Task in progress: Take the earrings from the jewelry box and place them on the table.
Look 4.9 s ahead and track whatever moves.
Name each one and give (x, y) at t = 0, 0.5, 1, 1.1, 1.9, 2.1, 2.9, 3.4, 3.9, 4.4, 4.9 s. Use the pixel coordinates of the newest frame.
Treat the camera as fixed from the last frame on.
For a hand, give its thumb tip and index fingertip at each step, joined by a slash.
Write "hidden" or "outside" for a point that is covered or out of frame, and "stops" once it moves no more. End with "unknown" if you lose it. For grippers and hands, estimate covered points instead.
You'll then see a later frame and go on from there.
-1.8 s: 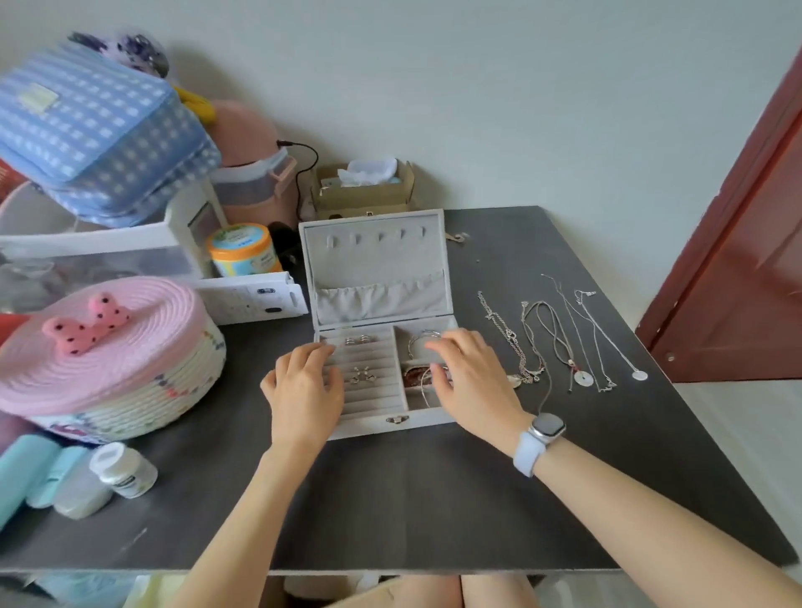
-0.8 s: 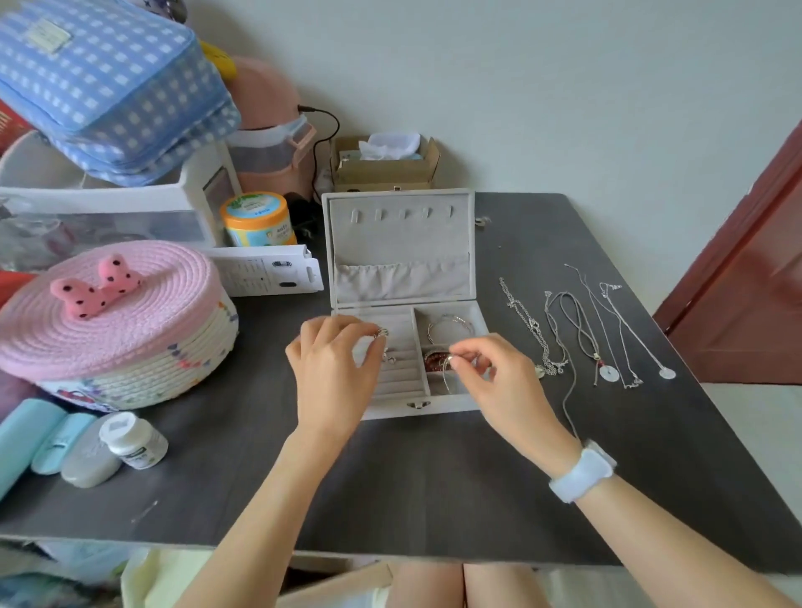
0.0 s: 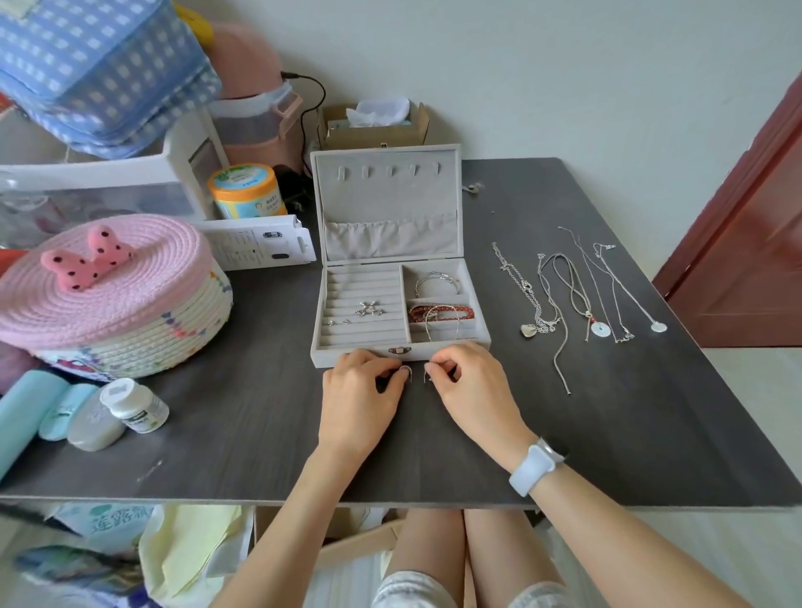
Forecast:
silver drop earring: (365, 308) (365, 308) (363, 306) (364, 306) (401, 341) (449, 413) (460, 386) stops
silver drop earring: (376, 308) (376, 308) (374, 306) (374, 307) (446, 331) (486, 414) (476, 386) stops
tiny silver stud earring: (331, 322) (331, 322) (331, 322) (331, 322) (331, 322) (331, 322) (331, 322) (331, 323) (330, 324) (330, 325) (407, 342)
tiny silver stud earring: (346, 322) (346, 322) (346, 322) (346, 322) (346, 322) (346, 322) (346, 322) (341, 320) (336, 317) (348, 319) (454, 326)
left hand: (404, 366)/(402, 356) (335, 300)/(336, 284) (353, 301)/(360, 291) (354, 301)/(361, 293) (392, 320)/(391, 330) (451, 385)/(446, 394) (459, 356)/(456, 358) (323, 317)/(320, 297) (319, 327)/(327, 313) (326, 320)/(331, 318) (396, 343)/(408, 347)
right hand: (429, 362)/(430, 366) (418, 289)/(406, 285) (377, 296)/(369, 289) (376, 298)/(370, 294) (449, 315)/(448, 321) (479, 391)/(479, 401) (482, 360)/(479, 363) (422, 308)/(414, 305) (350, 311)/(333, 307) (344, 316)/(346, 323) (453, 327)/(458, 331)

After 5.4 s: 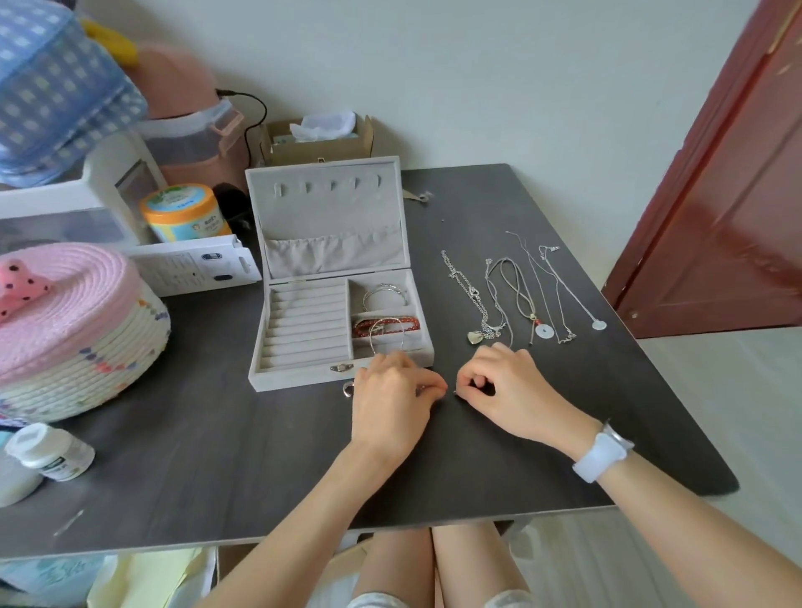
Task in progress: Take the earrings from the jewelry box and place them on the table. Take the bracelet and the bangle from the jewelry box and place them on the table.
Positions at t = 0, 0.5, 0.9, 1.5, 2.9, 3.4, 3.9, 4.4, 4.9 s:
thin silver bangle: hidden hidden hidden (378, 295) (505, 360) (511, 372) (524, 372) stops
thin silver bangle: hidden hidden hidden hidden (389, 299) (441, 316) (495, 384) stops
left hand: (441, 373)/(449, 372) (419, 365)/(427, 355) (354, 317)/(347, 300) (355, 317)/(344, 294) (359, 290)/(360, 287) (409, 285)/(413, 290) (472, 340)/(471, 341) (370, 316)/(364, 300) (376, 323)/(382, 299)
right hand: (456, 382)/(456, 390) (456, 361)/(451, 358) (415, 284)/(408, 287) (398, 273)/(394, 282) (511, 334)/(508, 345) (515, 347)/(509, 352) (523, 348)/(513, 346) (509, 319)/(490, 311) (409, 301)/(408, 307)

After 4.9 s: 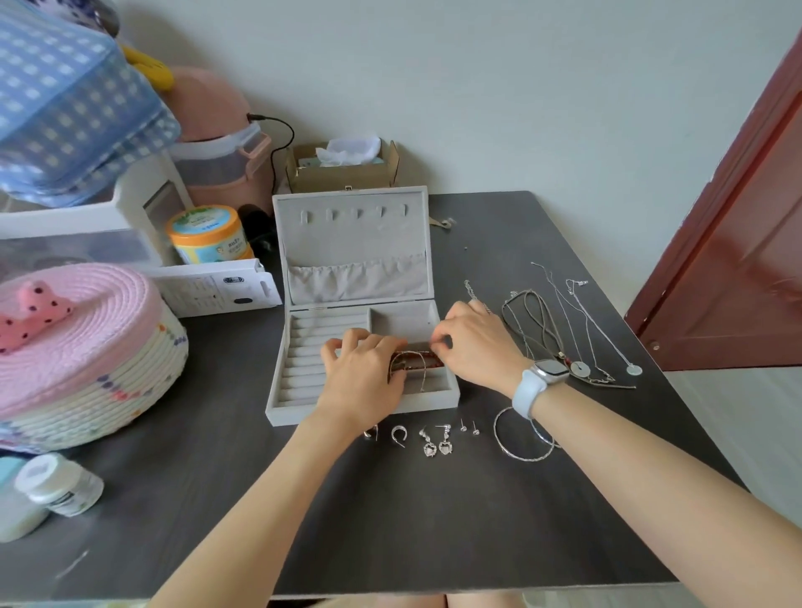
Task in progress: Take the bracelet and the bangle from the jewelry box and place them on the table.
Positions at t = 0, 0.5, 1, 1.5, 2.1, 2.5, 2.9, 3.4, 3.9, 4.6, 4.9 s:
silver charm bracelet: hidden (406, 366) (354, 423) (340, 442) (325, 522) (231, 492) (206, 485) (193, 499) stops
thin silver chain bracelet: hidden hidden (421, 385) (429, 362) (437, 505) (353, 512) (348, 507) (315, 525) (351, 502) (297, 508) (271, 502)
left hand: (399, 358)/(405, 332) (395, 352)/(409, 342) (352, 379)/(365, 375) (351, 397)/(362, 394) (323, 467)/(341, 468) (207, 458)/(220, 438) (272, 512)/(263, 476) (326, 499)/(320, 442) (363, 489)/(372, 474) (278, 474)/(285, 480) (255, 463)/(263, 463)
right hand: (433, 336)/(431, 342) (432, 340)/(428, 342) (428, 372)/(421, 385) (426, 348)/(430, 353) (431, 456)/(416, 464) (358, 468)/(342, 475) (356, 458)/(340, 463) (334, 469)/(312, 471) (372, 461)/(343, 457) (348, 471)/(329, 463) (302, 451)/(283, 454)

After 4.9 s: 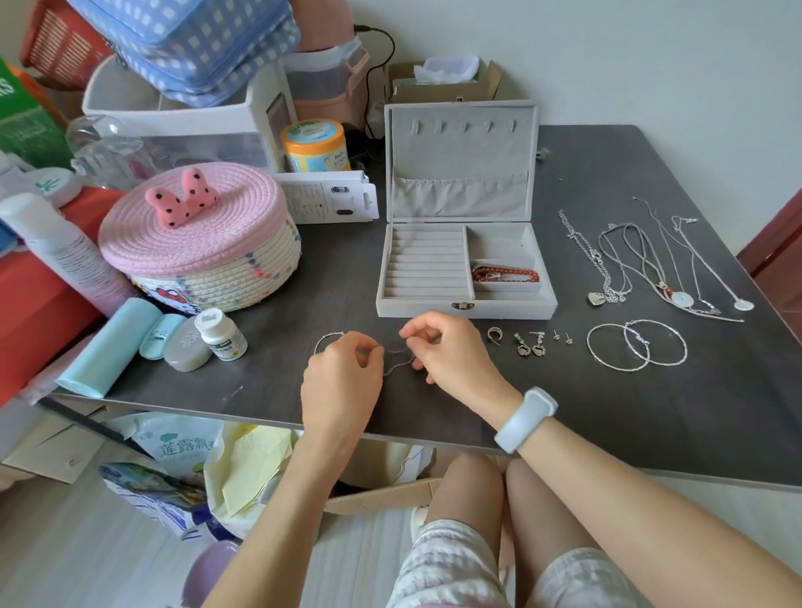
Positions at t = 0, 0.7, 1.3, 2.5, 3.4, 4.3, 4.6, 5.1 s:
thin silver chain bracelet: (397, 360) (389, 350) (394, 344) stops
red bead bracelet: (505, 275) (505, 275) (505, 275) (514, 284) (462, 377) stops
thick silver rhinestone bracelet: hidden hidden hidden hidden (506, 272) (485, 273) (498, 246) (558, 362)
left hand: (372, 338)/(377, 341) (381, 377)/(374, 358) (403, 325)/(395, 298) (446, 276)/(453, 263) (446, 388)/(443, 370) (437, 285)/(435, 281) (438, 283)/(434, 274) (442, 277)/(437, 261)
right hand: (411, 335)/(396, 334) (430, 373)/(416, 370) (484, 289)/(470, 286) (518, 255)/(502, 262) (503, 312)/(487, 307) (478, 264)/(474, 263) (517, 219)/(513, 216) (552, 320)/(553, 319)

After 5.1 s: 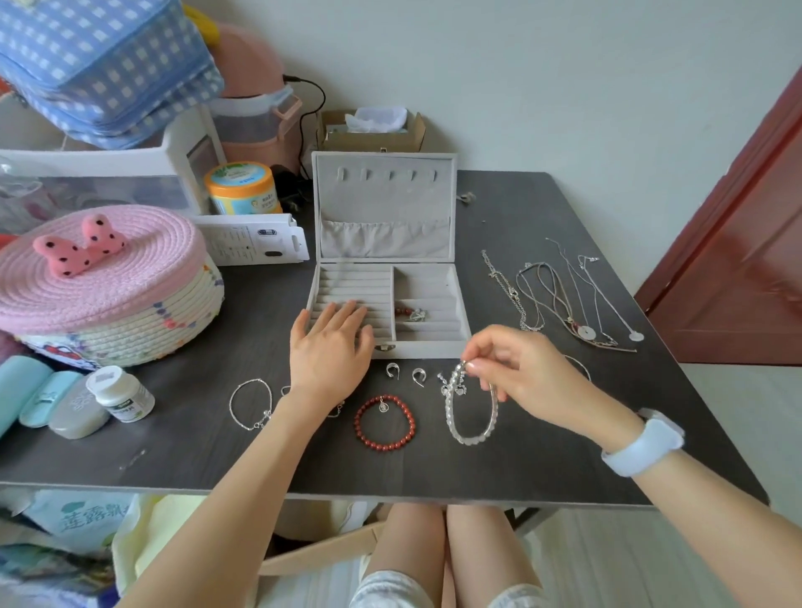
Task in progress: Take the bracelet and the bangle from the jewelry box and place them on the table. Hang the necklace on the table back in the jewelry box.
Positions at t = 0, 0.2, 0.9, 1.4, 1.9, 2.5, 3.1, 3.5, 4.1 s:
thick silver rhinestone bracelet: (471, 405) (466, 440) (465, 434) (465, 422) stops
silver heart pendant necklace: (508, 291) (508, 291) (508, 291) (508, 291) (508, 291) (516, 301) (476, 171) (364, 107) (342, 170)
left hand: (366, 321)/(365, 303) (368, 337)/(365, 311) (405, 436)/(407, 413) (416, 384)/(420, 366) (428, 291)/(404, 267) (423, 287)/(401, 269) (400, 261)/(392, 238) (357, 265)/(348, 234) (343, 246)/(348, 240)
right hand: (465, 363)/(463, 364) (465, 401)/(463, 405) (465, 415)/(446, 399) (477, 390)/(458, 362) (502, 261)/(502, 257) (500, 249)/(498, 254) (493, 110)/(486, 115) (410, 39)/(403, 37) (348, 144)/(344, 146)

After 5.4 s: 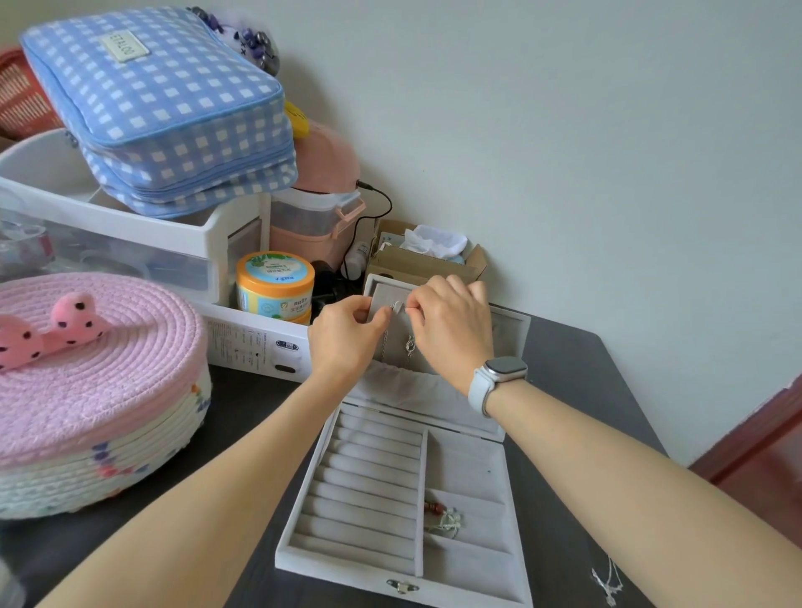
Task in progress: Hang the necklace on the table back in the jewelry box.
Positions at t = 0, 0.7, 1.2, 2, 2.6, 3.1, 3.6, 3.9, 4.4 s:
cord necklace with white disc pendant: (632, 533) (632, 533) (632, 533) (642, 546) (736, 513) (616, 324) (519, 255) (498, 291) (497, 334)
left hand: (386, 304)/(375, 331) (468, 414)/(474, 379) (545, 512)/(515, 458) (544, 508)/(518, 464) (543, 508)/(522, 462) (533, 361)/(473, 304) (476, 295)/(477, 298) (450, 305)/(456, 307) (428, 388)/(424, 373)
right hand: (417, 307)/(418, 315) (513, 437)/(505, 406) (622, 462)/(605, 439) (620, 477)/(605, 474) (687, 390)/(670, 390) (615, 221)/(603, 213) (549, 184)/(541, 172) (550, 234)/(539, 224) (539, 276)/(528, 269)

